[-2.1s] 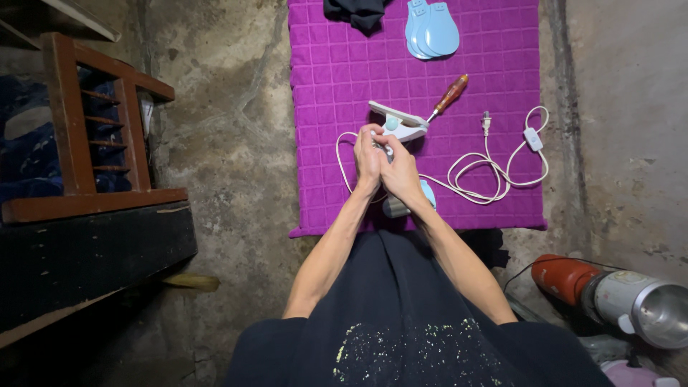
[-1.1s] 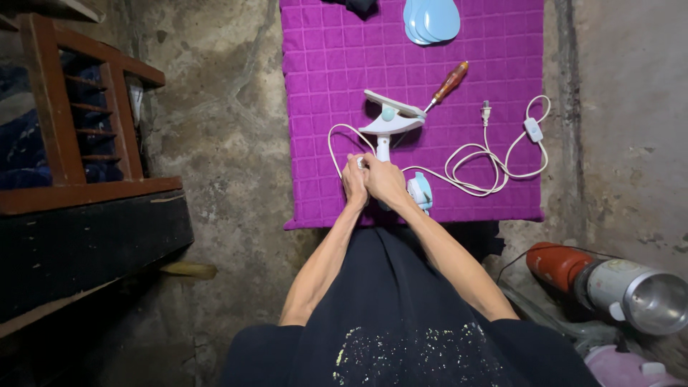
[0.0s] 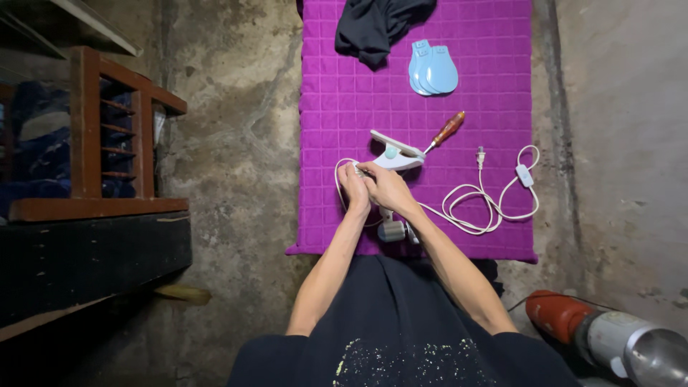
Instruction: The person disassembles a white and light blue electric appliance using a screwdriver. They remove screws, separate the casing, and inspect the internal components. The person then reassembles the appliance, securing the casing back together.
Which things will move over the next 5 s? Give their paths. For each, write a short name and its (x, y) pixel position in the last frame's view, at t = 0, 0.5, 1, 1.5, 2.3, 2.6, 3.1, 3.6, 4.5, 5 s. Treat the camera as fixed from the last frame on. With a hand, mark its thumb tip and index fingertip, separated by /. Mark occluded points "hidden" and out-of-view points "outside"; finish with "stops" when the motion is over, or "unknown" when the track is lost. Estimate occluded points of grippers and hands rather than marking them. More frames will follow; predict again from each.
white oblong plastic arm cover: (360, 174) (359, 163) (369, 163) (362, 176) (379, 180) (375, 185) (366, 196) (356, 210) (368, 210) (367, 219)
left hand: (349, 165)/(354, 164) (349, 153)/(354, 148) (355, 157)/(362, 153) (355, 175)/(360, 171) (370, 178)/(372, 173) (367, 182)/(371, 180) (358, 180)/(357, 183) (329, 179)/(353, 183) (356, 176)/(358, 178) (347, 182)/(353, 182)
right hand: (364, 178)/(359, 164) (369, 165)/(365, 150) (371, 165)/(370, 156) (366, 179)/(365, 173) (382, 183)/(379, 176) (378, 187)/(380, 178) (366, 190)/(363, 183) (382, 191)/(374, 183) (372, 182)/(370, 186) (364, 188)/(369, 187)

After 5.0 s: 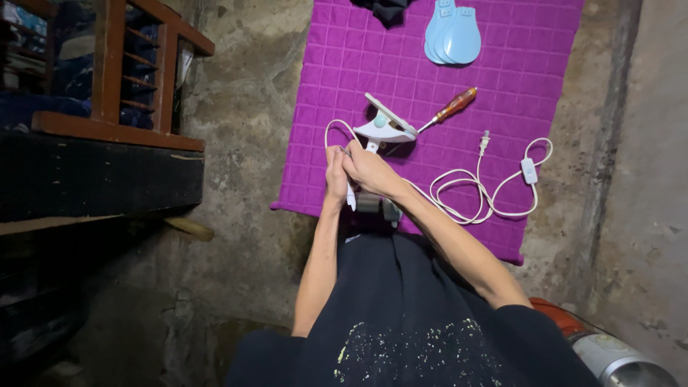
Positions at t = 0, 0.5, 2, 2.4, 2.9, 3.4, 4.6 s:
white oblong plastic arm cover: (349, 188) (328, 171) (307, 157) (305, 153) (308, 158) (328, 147) (326, 140)
left hand: (336, 148)/(343, 149) (323, 134)/(330, 143) (326, 122)/(329, 135) (321, 117)/(321, 131) (313, 113)/(330, 136) (327, 143)/(326, 142) (343, 143)/(322, 137)
right hand: (342, 153)/(351, 155) (340, 149)/(337, 142) (315, 133)/(320, 132) (324, 131)/(323, 133) (315, 139)/(318, 125) (334, 130)/(339, 120) (397, 146)/(396, 141)

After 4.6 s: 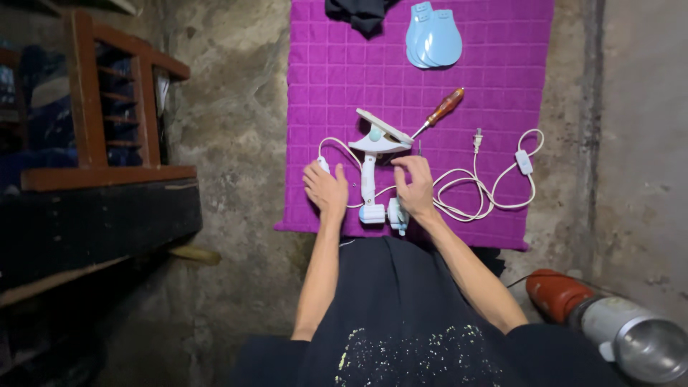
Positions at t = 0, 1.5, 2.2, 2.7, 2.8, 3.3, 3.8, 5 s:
white oblong plastic arm cover: (324, 167) (367, 189) (377, 180) (377, 173) (378, 172) (377, 165) (346, 167) (322, 172)
small dark metal tool: hidden (418, 171) (401, 176) (404, 176) (403, 175) hidden hidden hidden
left hand: (341, 167)/(320, 164) (360, 164)/(366, 162) (371, 162)/(375, 154) (385, 168)/(384, 155) (385, 168)/(384, 153) (385, 170)/(378, 149) (343, 165)/(351, 162) (322, 151)/(335, 151)
right hand: (400, 168)/(398, 163) (420, 157)/(431, 151) (400, 181)/(392, 166) (395, 175)/(386, 159) (396, 174)/(387, 158) (390, 168)/(382, 155) (351, 172)/(347, 166) (363, 158)/(359, 149)

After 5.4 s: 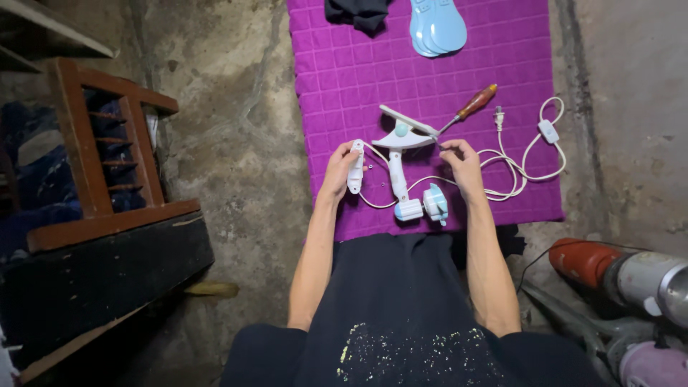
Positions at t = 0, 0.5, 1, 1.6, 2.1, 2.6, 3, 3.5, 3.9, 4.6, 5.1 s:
white and light blue fan motor with arm and cord: (417, 207) (417, 207) (417, 207) (424, 200) (432, 191) (421, 195) (432, 195) (427, 194) (406, 190) stops
white clamp base: (405, 130) (405, 130) (405, 130) (416, 124) (434, 123) (433, 128) (449, 124) (449, 98) (430, 117) (428, 132) (428, 132)
white oblong plastic arm cover: (356, 167) (399, 150) (466, 127) (447, 94) stops
small dark metal tool: (445, 148) (453, 140) (468, 147) (468, 147) (468, 147) (468, 147) (468, 147) (468, 147) hidden hidden hidden
left hand: (357, 150)/(360, 143) (395, 136)/(391, 128) (413, 156)/(386, 146) (414, 159)/(400, 157) (421, 154)/(404, 159) (415, 166)/(404, 163) (435, 163)/(428, 157) (419, 158)/(410, 158) (368, 158)/(377, 168) (363, 141)/(369, 158) (384, 121)/(384, 134)
right hand: (443, 153)/(444, 147) (444, 148)/(443, 137) (468, 140)/(461, 137) (450, 118)/(456, 94) (440, 147)/(446, 107) (450, 134)/(439, 107) (451, 128)/(435, 108) (442, 127)/(473, 73) (427, 143)/(425, 102) (425, 192)/(429, 163) (400, 182)/(393, 167)

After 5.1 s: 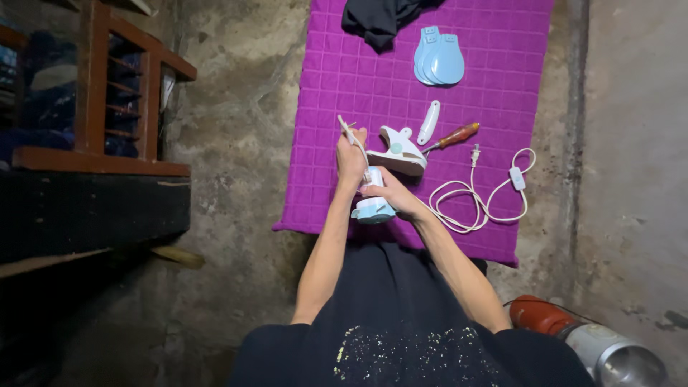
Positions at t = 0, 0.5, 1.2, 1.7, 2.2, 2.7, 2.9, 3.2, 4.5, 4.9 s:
white and light blue fan motor with arm and cord: (372, 197) (357, 195) (350, 189) (349, 192) (350, 195) (361, 191) (360, 193) (358, 192) (358, 200) (355, 197)
left hand: (364, 128)/(362, 141) (361, 122)/(359, 126) (360, 123)/(354, 134) (363, 125)/(355, 134) (367, 127)/(359, 134) (354, 133)/(342, 113) (353, 143)/(357, 129) (349, 160)/(346, 152) (357, 147)/(340, 158) (350, 137)/(335, 153)
right hand: (363, 189)/(363, 174) (351, 182)/(351, 168) (345, 179)/(350, 163) (346, 174)/(346, 167) (348, 175)/(346, 170) (361, 171)/(351, 172) (360, 171)/(352, 164) (358, 170)/(352, 166) (365, 173)/(345, 179) (360, 167)/(342, 175)

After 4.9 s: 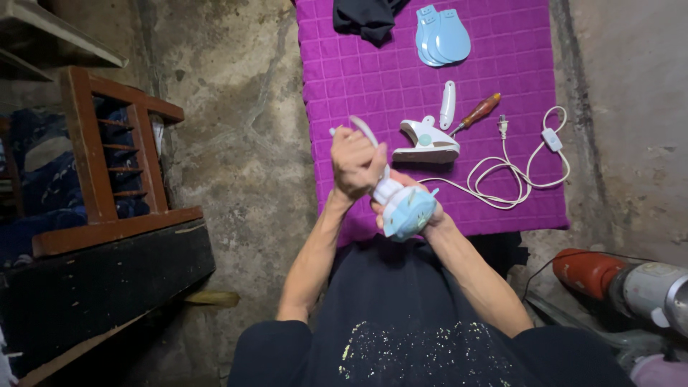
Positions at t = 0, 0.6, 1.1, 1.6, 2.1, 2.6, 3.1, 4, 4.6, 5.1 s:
white and light blue fan motor with arm and cord: (400, 203) (404, 192) (401, 190) (392, 180) (393, 185) (400, 178) (391, 174) stops
screwdriver with amber handle: (476, 114) (476, 114) (476, 114) (476, 114) (476, 114) (475, 128) (545, 95) (470, 156) stops
left hand: (384, 145)/(371, 165) (376, 140)/(379, 130) (385, 156)/(378, 123) (378, 148)/(409, 142) (388, 159)/(387, 157) (379, 154)/(385, 150) (370, 156)/(371, 155) (373, 161)/(369, 157) stops
right hand: (395, 172)/(378, 183) (403, 168)/(379, 169) (405, 158)/(385, 157) (401, 150)/(400, 123) (446, 122)/(445, 117) (487, 132)/(491, 115) (566, 96)/(574, 87) (483, 157)/(487, 149) stops

